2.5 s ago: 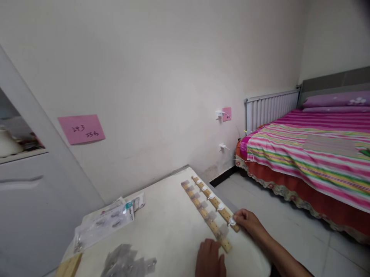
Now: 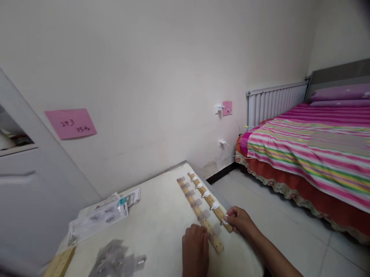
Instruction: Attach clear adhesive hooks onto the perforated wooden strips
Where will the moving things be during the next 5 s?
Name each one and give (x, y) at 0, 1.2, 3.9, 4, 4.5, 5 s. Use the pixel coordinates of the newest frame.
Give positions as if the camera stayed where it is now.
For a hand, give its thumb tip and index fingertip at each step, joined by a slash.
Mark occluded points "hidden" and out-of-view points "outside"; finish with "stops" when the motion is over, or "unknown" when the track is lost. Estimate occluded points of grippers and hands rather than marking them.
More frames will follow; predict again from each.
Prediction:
perforated wooden strip: (65, 263) (65, 263) outside outside outside outside
right hand: (225, 218)/(229, 217) outside outside outside (191, 269)/(192, 256) outside

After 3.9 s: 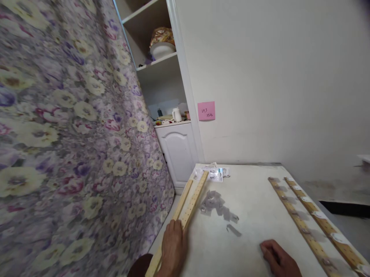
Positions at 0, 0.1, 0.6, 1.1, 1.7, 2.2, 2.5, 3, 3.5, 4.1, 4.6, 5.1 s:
perforated wooden strip: (184, 219) (191, 222) (233, 251) (238, 257) (231, 250) (232, 250) (231, 250) (231, 256) stops
clear adhesive hook: (234, 230) (234, 230) (234, 230) (234, 230) (234, 230) (234, 230) (234, 230) (234, 229) (223, 235) (194, 244) (183, 246) (182, 240)
left hand: (184, 228)/(184, 226) (189, 231)/(189, 225) (207, 254)/(211, 251) (198, 255)/(202, 237) (189, 245)/(193, 235) (188, 244)/(192, 232) (187, 245)/(191, 232) (181, 250)/(189, 230) (182, 247)/(187, 234) (181, 260)/(184, 250) (179, 255)/(183, 257) (177, 249)/(181, 250)
right hand: (264, 246)/(263, 249) (270, 243)/(268, 242) (290, 245)/(289, 239) (278, 254)/(276, 252) (276, 272)/(268, 259) (277, 271)/(268, 255) (276, 271)/(271, 258) (242, 237)/(239, 231) (222, 232)/(223, 236) (196, 237)/(196, 243) (186, 238)/(185, 243) (184, 232)/(182, 235)

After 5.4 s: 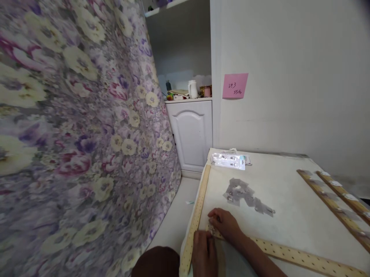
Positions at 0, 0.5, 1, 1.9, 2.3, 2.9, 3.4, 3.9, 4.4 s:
left hand: (211, 238)/(214, 241) (210, 237)/(212, 235) (210, 236)/(212, 235) (211, 235)/(211, 231) (210, 235)/(211, 230) (211, 236)/(215, 236) (211, 237)/(216, 237) (211, 238)/(212, 232) (212, 236)/(214, 233)
right hand: (213, 221)/(210, 219) (213, 220)/(210, 219) (214, 226)/(209, 217) (216, 227)/(211, 218) (217, 227)/(212, 218) (217, 229)/(211, 218) (216, 229)/(212, 219) (216, 224)/(213, 216) (216, 228)/(213, 217)

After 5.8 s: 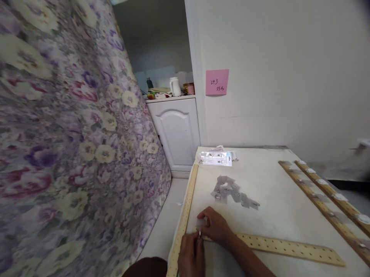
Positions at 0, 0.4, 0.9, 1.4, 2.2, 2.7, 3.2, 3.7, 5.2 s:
perforated wooden strip: (259, 243) (259, 243) (259, 243) (261, 245) (271, 245) stops
clear adhesive hook: (254, 204) (254, 204) (254, 204) (254, 204) (254, 204) (253, 201) (261, 208) (254, 240) (240, 263)
left hand: (200, 238)/(202, 236) (199, 238)/(202, 235) (200, 240)/(201, 236) (198, 241)/(196, 233) (197, 238)/(194, 229) unknown
right hand: (203, 230)/(200, 219) (202, 229)/(200, 219) (204, 229)/(202, 217) (250, 250)/(244, 237) (257, 223)/(255, 221) (261, 204)/(258, 204) (271, 213)/(268, 213) (266, 239)/(262, 238) (241, 256)/(245, 260)

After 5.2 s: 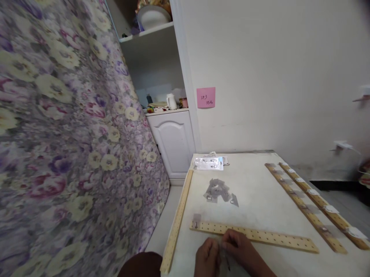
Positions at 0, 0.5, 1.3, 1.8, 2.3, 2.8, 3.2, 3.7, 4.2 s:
clear adhesive hook: (223, 249) (214, 224) stops
left hand: (218, 240)/(217, 256) (209, 242)/(209, 245) (209, 235)/(210, 237) (208, 235)/(210, 236) (208, 236)/(209, 237) (209, 237)/(209, 234) (210, 233)/(212, 233) stops
right hand: (225, 245)/(228, 248) (217, 217)/(215, 216) stops

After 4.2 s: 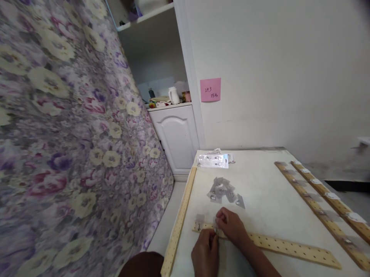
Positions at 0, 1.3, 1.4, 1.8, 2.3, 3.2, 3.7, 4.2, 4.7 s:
left hand: (213, 237)/(216, 238) (213, 246)/(215, 234) (213, 247)/(216, 234) (213, 249)/(216, 233) (213, 250)/(217, 235) (213, 250)/(215, 234) (206, 244)/(209, 237) (199, 229)/(200, 227) (199, 229)/(199, 227)
right hand: (220, 220)/(219, 220) (218, 227)/(218, 220) (218, 227)/(218, 220) (218, 226)/(218, 220) (219, 228)/(217, 218) (218, 227)/(217, 219) (224, 223)/(223, 217) (232, 238)/(232, 231) (232, 237)/(233, 233)

